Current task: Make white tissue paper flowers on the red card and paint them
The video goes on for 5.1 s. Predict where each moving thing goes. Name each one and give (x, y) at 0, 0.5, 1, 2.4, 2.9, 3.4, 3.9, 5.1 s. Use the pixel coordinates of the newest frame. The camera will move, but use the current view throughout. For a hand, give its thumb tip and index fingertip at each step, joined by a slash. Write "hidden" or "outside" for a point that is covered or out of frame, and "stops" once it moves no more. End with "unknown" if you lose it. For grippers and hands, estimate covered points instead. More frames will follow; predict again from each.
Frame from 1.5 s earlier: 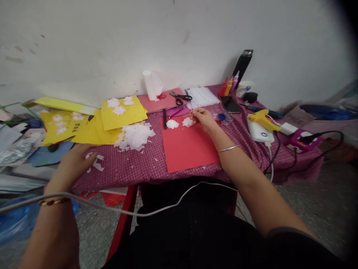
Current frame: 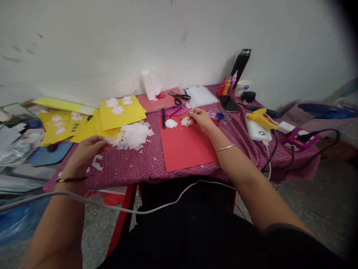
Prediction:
left hand: (110, 142)/(108, 144) (122, 148)/(121, 149) (119, 149)/(117, 149) (136, 119)/(134, 120) (144, 139)/(144, 143) (146, 138)/(146, 141) (137, 152)/(135, 156) (151, 157)/(150, 162)

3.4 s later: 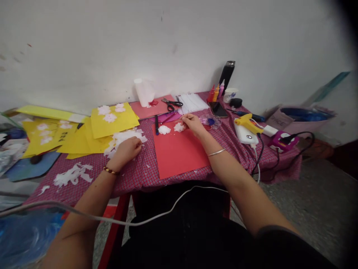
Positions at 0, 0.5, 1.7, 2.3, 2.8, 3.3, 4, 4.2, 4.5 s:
left hand: (139, 146)/(139, 149) (129, 160)/(128, 165) (145, 165)/(143, 170) (147, 163)/(147, 167) (85, 164)/(81, 168) (92, 158)/(94, 159) (170, 127)/(167, 122) (169, 130)/(166, 127) (167, 128)/(167, 128)

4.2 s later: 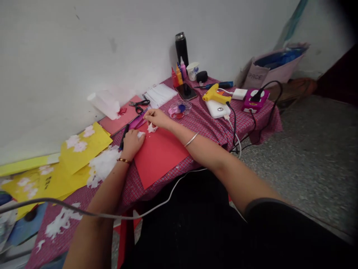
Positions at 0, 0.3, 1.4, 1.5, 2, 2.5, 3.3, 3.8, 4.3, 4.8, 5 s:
wooden paintbrush: (142, 120) (142, 120) (153, 117) (154, 118) (152, 120) (153, 110) (152, 118) (149, 117) (146, 120) (147, 124) (143, 126)
black pen: (124, 137) (124, 138) (124, 138) (124, 138) (124, 138) (123, 138) (117, 132) (118, 135) stops
left hand: (144, 134)/(141, 133) (141, 134)/(143, 133) (143, 136)/(145, 136) (143, 136)/(145, 136) (145, 135)/(146, 136) (135, 132)/(137, 136) (124, 131)/(126, 141) (129, 132)/(130, 141) (130, 132)/(132, 141) stops
right hand: (146, 117)/(145, 120) (145, 118)/(145, 120) (148, 109)/(150, 117) (149, 112)/(152, 118) (147, 119)/(151, 123) (149, 112)/(150, 118) (147, 121)/(149, 125) (145, 118)/(148, 125) (144, 126)/(147, 129) (142, 124)/(145, 128) (140, 130)/(144, 134)

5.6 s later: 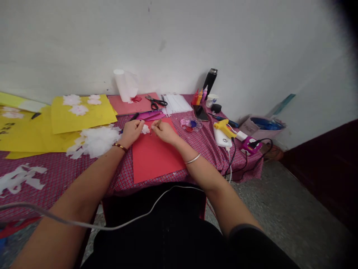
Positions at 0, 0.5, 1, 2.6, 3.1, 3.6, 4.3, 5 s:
wooden paintbrush: (157, 124) (156, 124) (157, 124) (155, 127) (153, 129) (152, 134) (150, 137) (145, 149)
right hand: (151, 127)/(152, 131) (152, 125)/(152, 130) (151, 126)/(152, 130) (147, 131)/(151, 135) (147, 134)/(149, 138) (143, 140)/(146, 143) (142, 142)/(146, 147) (140, 137)/(147, 144)

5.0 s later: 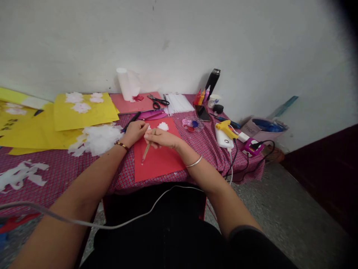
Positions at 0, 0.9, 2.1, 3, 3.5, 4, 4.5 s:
wooden paintbrush: (147, 148) (145, 147) (147, 147) (142, 145) (140, 146) (142, 145) (143, 142)
right hand: (142, 136)/(148, 143) (143, 137)/(145, 145) (143, 136)/(144, 143) (141, 137)/(140, 143) (142, 136)/(140, 143) (142, 136)/(141, 141) (142, 136)/(145, 142)

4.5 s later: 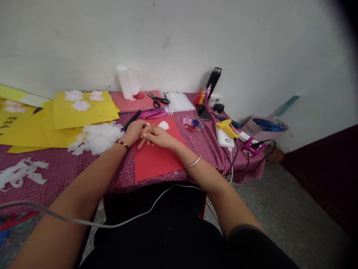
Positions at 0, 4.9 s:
wooden paintbrush: (143, 141) (152, 125)
right hand: (143, 134)/(146, 141) (150, 120)/(146, 126)

